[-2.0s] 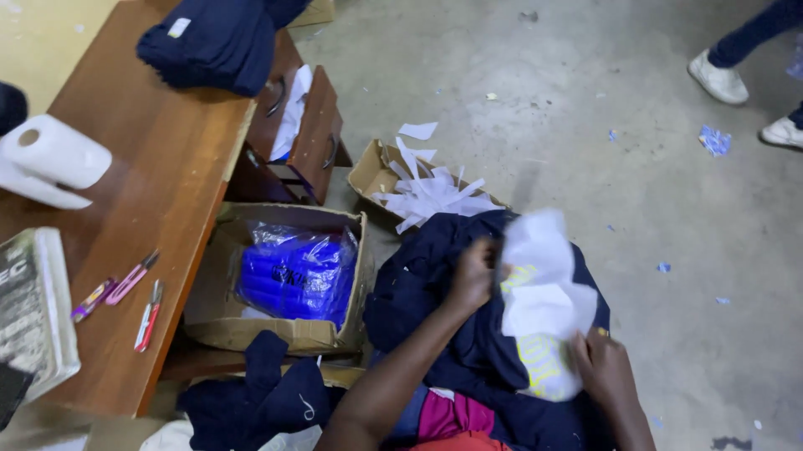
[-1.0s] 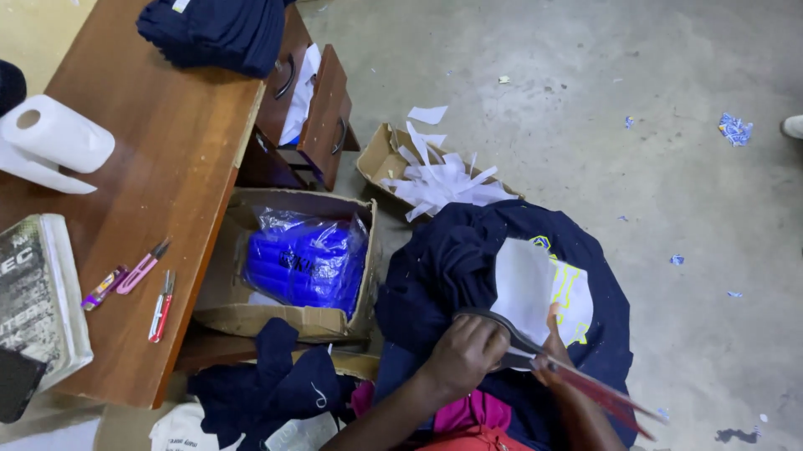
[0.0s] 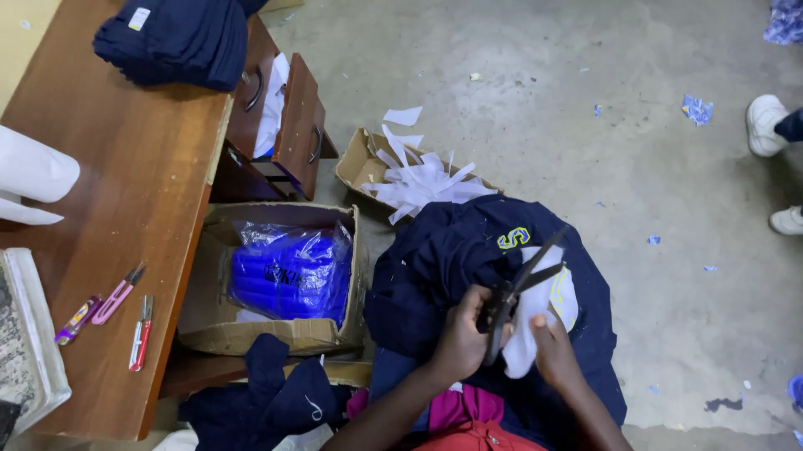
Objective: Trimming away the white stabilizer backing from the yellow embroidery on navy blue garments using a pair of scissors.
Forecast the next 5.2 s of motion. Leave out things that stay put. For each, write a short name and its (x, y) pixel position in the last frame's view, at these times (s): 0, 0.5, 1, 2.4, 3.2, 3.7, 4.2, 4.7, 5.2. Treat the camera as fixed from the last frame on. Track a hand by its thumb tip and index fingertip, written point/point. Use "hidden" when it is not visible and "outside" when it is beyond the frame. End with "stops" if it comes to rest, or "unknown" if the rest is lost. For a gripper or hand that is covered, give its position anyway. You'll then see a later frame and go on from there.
large black-handled scissors: (514, 288) (515, 275) (508, 279) (456, 368) (454, 350) (450, 353) (440, 321) (470, 260) (457, 274)
navy garment with yellow embroidery: (470, 288) (475, 283) (478, 282) (462, 281) (449, 283) (448, 288) (452, 291) (453, 285) (456, 285)
piece of white stabilizer backing: (529, 316) (519, 318) (530, 338) (537, 250) (527, 301) (491, 338) (452, 343) (473, 322) (523, 292)
left hand: (510, 332)/(501, 302) (522, 324)/(498, 295) (509, 322)/(491, 304) (439, 402)/(430, 394) (430, 397)/(424, 391) (437, 401)/(426, 395) (435, 368)/(433, 359) (453, 298)/(440, 276) (454, 328)/(440, 303)
right hand: (531, 318)/(520, 305) (482, 360)/(515, 303) (524, 321)/(518, 322) (533, 276)/(526, 272) (483, 395)/(477, 392) (459, 443)/(457, 428) (445, 386)/(443, 372) (470, 353)/(470, 334) (530, 327)/(530, 323)

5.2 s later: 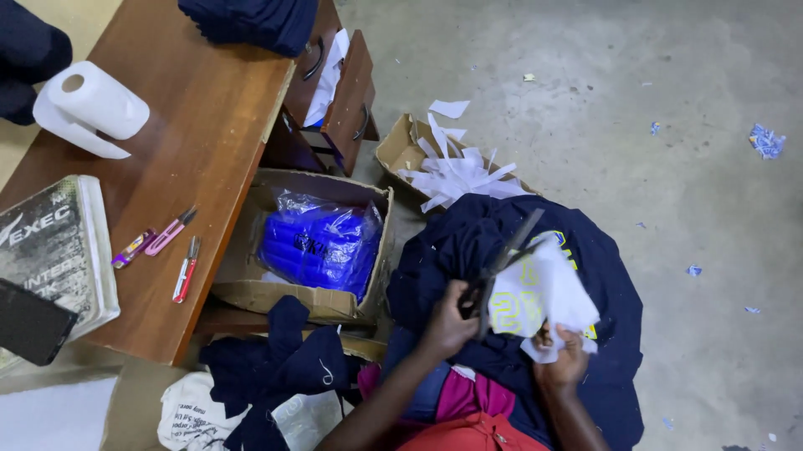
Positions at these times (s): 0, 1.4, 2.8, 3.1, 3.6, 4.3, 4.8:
large black-handled scissors: (494, 269) (396, 312) (470, 260) (454, 261) (550, 342) (524, 322) (492, 301)
navy garment with yellow embroidery: (596, 269) (596, 269) (636, 257) hidden (642, 336) (556, 304) (539, 298)
piece of white stabilizer backing: (562, 294) (495, 216) (479, 185) (479, 185) hidden hidden hidden
piece of white stabilizer backing: hidden hidden hidden hidden hidden (540, 296) (548, 334)
left hand: (485, 321)/(474, 296) (411, 343)/(411, 326) (484, 302)/(480, 295) (471, 299)/(460, 277) (540, 376)/(542, 354) (513, 372)/(503, 344) (498, 341)/(491, 326)
right hand: (561, 332)/(561, 329) (516, 235)/(511, 231) (504, 294)/(504, 291) (537, 302)/(545, 325) (566, 352)/(538, 348) (546, 308)/(537, 303) (539, 323)/(538, 312)

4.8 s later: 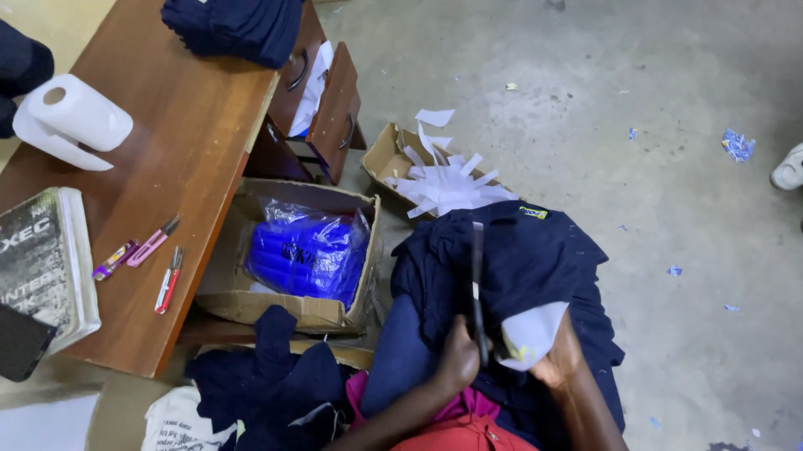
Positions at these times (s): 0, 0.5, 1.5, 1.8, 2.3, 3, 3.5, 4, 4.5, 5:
large black-handled scissors: (477, 301) (432, 252) (420, 233) (485, 280) (516, 308) (417, 277) (424, 269) (414, 248) (396, 238) (397, 253)
navy garment with yellow embroidery: (508, 288) (496, 296) (486, 316) (504, 307) (499, 290) (511, 295) (505, 301) (491, 309) (496, 308) (508, 320)
piece of white stabilizer backing: (533, 332) (500, 375) (512, 375) (541, 244) (545, 214) (543, 234) (519, 253) (481, 265) (480, 234) (527, 277)
left hand: (484, 341)/(476, 327) (458, 286)/(456, 275) (444, 262)/(446, 254) (497, 320)/(489, 298) (523, 347)/(515, 336) (471, 311)/(456, 287) (473, 307)/(456, 290) (449, 260)/(419, 243) (431, 263)/(425, 259) (427, 296)/(424, 286)
right hand: (524, 322)/(523, 310) (484, 316)/(483, 301) (464, 302)/(504, 337) (593, 258)/(572, 249) (601, 270)/(550, 245) (583, 294)/(552, 286) (544, 268)/(525, 270) (540, 269)/(530, 273) (545, 309)/(538, 297) (572, 296)/(565, 282)

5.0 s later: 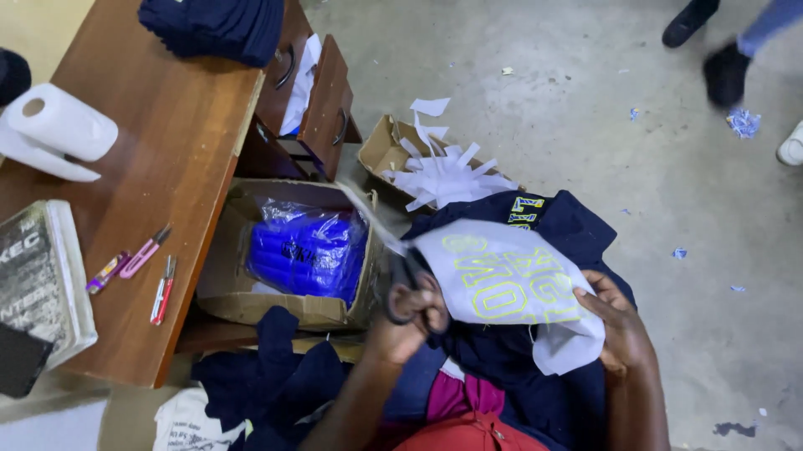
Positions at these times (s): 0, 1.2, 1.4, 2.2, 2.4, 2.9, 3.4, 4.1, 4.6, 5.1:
large black-handled scissors: (399, 253) (460, 260) (364, 230) (525, 265) (555, 281) (554, 286) (535, 265) (400, 222) (405, 261) (438, 270)
navy garment with yellow embroidery: (514, 319) (506, 312) (502, 312) (507, 300) (505, 295) (500, 295) (505, 293) (505, 306) (505, 306) (523, 304)
piece of white stabilizer backing: (533, 276) (520, 287) (495, 278) (553, 279) (551, 267) (577, 321) (679, 376) (485, 206) (464, 190) (445, 189)
left hand: (431, 297)/(428, 286) (434, 288)/(429, 271) (356, 262)/(354, 250) (531, 305)/(513, 290) (534, 309)/(525, 292) (532, 305)/(522, 293) (524, 295)/(513, 285) (435, 239)/(421, 230) (429, 298)/(422, 291) (458, 315)/(454, 307)
right hand: (580, 294)/(573, 278) (536, 330)/(533, 322) (561, 322)/(556, 312) (560, 308)/(552, 302) (559, 313)/(555, 310) (580, 328)/(578, 326) (741, 393)/(760, 385) (491, 236)/(492, 237) (484, 166)/(493, 165) (562, 277)/(548, 255)

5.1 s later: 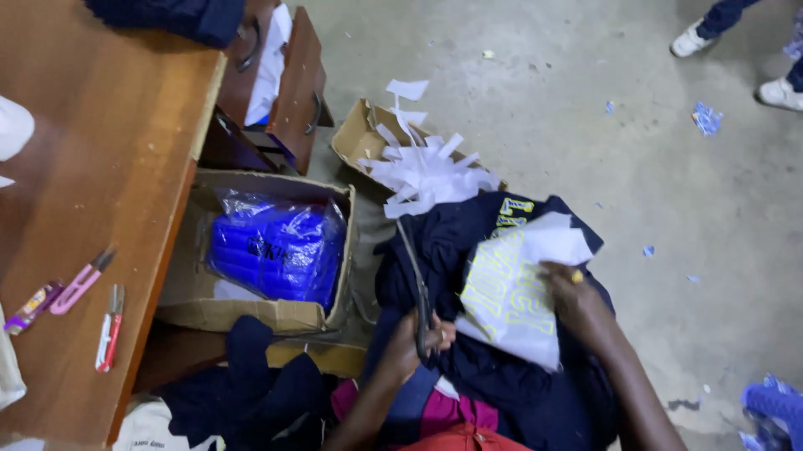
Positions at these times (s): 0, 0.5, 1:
large black-handled scissors: (420, 286) (406, 291) (393, 301)
navy garment with yellow embroidery: (502, 313) (506, 330) (490, 317)
left hand: (442, 336)/(437, 325) (446, 339)/(438, 312) (435, 354)/(426, 334)
right hand: (550, 298)/(538, 275) (548, 341)/(554, 329) (519, 396)/(486, 367)

